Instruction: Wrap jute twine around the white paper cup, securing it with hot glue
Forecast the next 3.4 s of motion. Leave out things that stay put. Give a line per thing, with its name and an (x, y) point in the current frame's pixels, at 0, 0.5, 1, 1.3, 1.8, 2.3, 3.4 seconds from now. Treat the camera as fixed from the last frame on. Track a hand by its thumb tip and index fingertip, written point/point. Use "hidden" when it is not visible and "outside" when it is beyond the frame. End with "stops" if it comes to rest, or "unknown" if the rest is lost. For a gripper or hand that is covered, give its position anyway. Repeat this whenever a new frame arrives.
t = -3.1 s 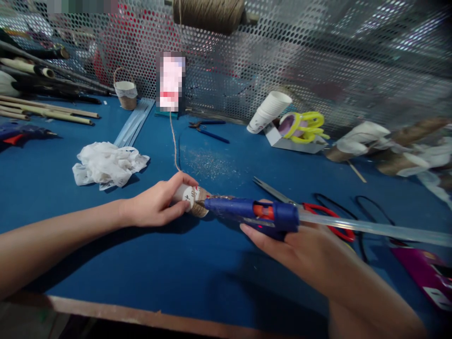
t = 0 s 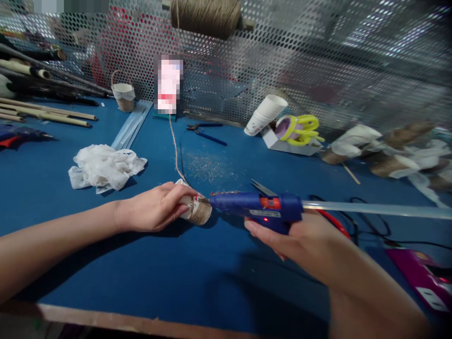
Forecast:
blue hot glue gun: (260, 208) (262, 209) (261, 209) (261, 212) (258, 214) (254, 219) hidden
right hand: (246, 215)/(251, 232) (247, 221)/(262, 245) (250, 220)/(258, 242) (249, 225)/(275, 256) (248, 228)/(284, 265) (247, 228)/(279, 261) unknown

